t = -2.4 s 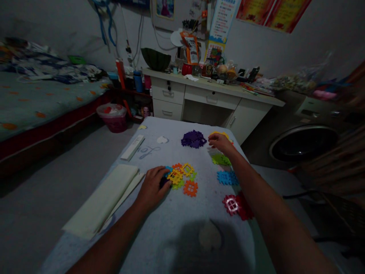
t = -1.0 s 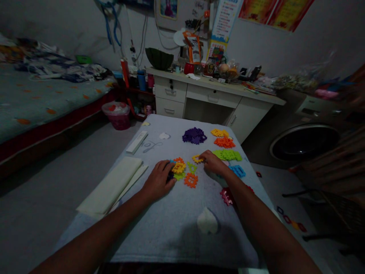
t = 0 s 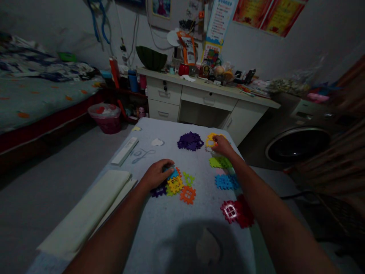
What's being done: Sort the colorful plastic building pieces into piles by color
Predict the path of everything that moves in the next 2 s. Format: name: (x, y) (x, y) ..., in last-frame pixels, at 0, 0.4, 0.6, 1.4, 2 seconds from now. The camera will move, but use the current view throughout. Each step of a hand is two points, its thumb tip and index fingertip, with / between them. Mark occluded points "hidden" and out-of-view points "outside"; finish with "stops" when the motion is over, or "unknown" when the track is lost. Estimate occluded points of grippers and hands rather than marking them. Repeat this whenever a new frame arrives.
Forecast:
right hand: (213, 148)/(212, 141) (216, 139)/(216, 136) (214, 139)/(214, 135) (200, 156)/(198, 152) (179, 190)/(176, 175)

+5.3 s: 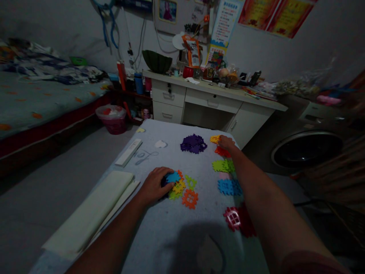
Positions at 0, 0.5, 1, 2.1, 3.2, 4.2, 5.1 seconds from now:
blue plastic piece: (173, 177) (173, 177) (172, 176) (227, 185) hidden hidden hidden
green triangle piece: (191, 183) (191, 183) (191, 183) (191, 183) (195, 180) (239, 166) hidden
left hand: (174, 184)/(174, 174) (167, 177)/(171, 168) (165, 179)/(169, 165) (170, 182)/(173, 173) (171, 182)/(174, 175) (190, 180)/(190, 185) (157, 165)/(153, 169)

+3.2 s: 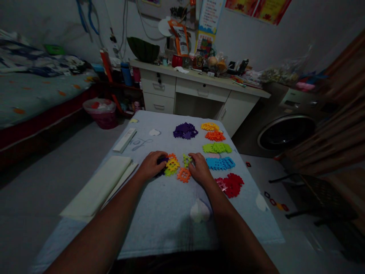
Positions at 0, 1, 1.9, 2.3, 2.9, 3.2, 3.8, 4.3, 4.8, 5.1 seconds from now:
green triangle piece: (187, 160) (225, 146) hidden hidden hidden hidden hidden hidden hidden hidden
orange square piece: (184, 175) (184, 175) (184, 175) (183, 175) (194, 167) (212, 155) (217, 134) hidden hidden hidden
left hand: (166, 163)/(168, 157) (183, 161)/(183, 165) (152, 149)/(148, 154) (152, 154)/(151, 155) (154, 152)/(152, 155) (156, 151)/(150, 156) (152, 149)/(150, 151) (148, 149)/(149, 150) (136, 143)/(134, 145) (137, 144)/(134, 147)
right hand: (190, 164)/(187, 155) (228, 143)/(224, 146) (206, 155)/(203, 152) (183, 184)/(184, 171) (195, 173)/(192, 162) (212, 159)/(212, 151) (220, 136)/(218, 133) (212, 135)/(212, 132) (174, 172)/(174, 162) (174, 171)/(174, 164)

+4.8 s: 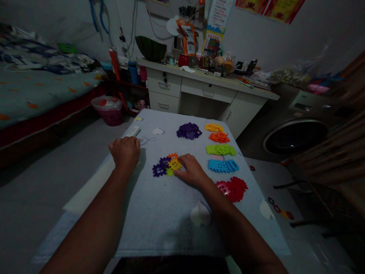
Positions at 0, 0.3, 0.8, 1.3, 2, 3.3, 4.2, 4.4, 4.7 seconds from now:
yellow square piece: (175, 164) (176, 163) (181, 158) (184, 160) (197, 148) (213, 126) hidden hidden hidden
left hand: (139, 141)/(138, 143) (140, 142)/(137, 145) (146, 148)/(147, 149) (141, 148)/(141, 144) (164, 152)/(165, 152) (164, 152)/(166, 152) (168, 155)/(167, 153) (170, 158)/(168, 155) (170, 160)/(168, 155)
right hand: (176, 172)/(176, 162) (176, 171)/(177, 164) (186, 158)/(183, 161) (187, 162)/(186, 155) (198, 153)/(197, 145) (218, 126)/(217, 123) (179, 164)/(173, 152) (180, 164)/(175, 152) (179, 163)/(178, 153)

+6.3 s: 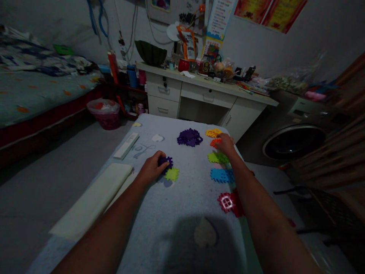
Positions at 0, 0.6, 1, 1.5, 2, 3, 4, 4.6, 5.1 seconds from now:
green square piece: (172, 174) (171, 174) (171, 176) (181, 168) (192, 164) hidden hidden hidden hidden
purple square piece: (166, 161) (164, 160) (165, 161) (166, 163) (165, 162) (166, 163) (181, 159) (190, 134) hidden
left hand: (169, 163)/(165, 160) (166, 161)/(163, 158) (167, 163)/(164, 159) (167, 163)/(166, 161) (166, 161)/(165, 160) (160, 164)/(164, 161) (152, 159)/(157, 155) (146, 154)/(147, 153) (148, 155)/(148, 155)
right hand: (216, 144)/(215, 138) (170, 180)/(172, 167) (170, 179)/(174, 174) (181, 165)/(183, 160) (192, 168)/(192, 158) (197, 160)/(194, 152) (188, 164)/(183, 160) (194, 136)/(191, 134) (174, 159)/(172, 152)

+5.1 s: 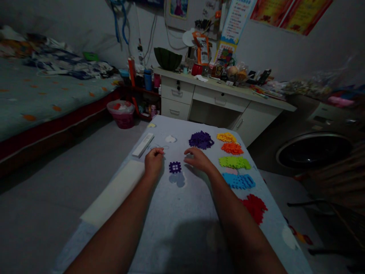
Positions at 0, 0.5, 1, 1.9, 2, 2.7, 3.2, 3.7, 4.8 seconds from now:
purple window piece: (175, 167) (176, 167) (184, 164) (204, 136) (203, 135) hidden hidden hidden hidden
pile of red pieces: (253, 209) (253, 209) (253, 209) (253, 209) (253, 209) (253, 209) (253, 209) (255, 216) (248, 212)
left hand: (162, 155)/(162, 154) (165, 155)/(166, 153) (167, 156)/(168, 154) (168, 156)/(169, 155) (168, 156)/(169, 155) (172, 160)/(174, 158) (179, 166)/(178, 163) (187, 179)/(183, 168) (237, 221)/(236, 188)
right hand: (186, 160)/(184, 154) (179, 172)/(176, 162) (186, 160)/(188, 162) (206, 136)/(206, 134) (206, 135)/(206, 133) (212, 143)/(211, 140) (261, 188)/(254, 185) (253, 195)/(251, 191) (239, 188)/(232, 189)

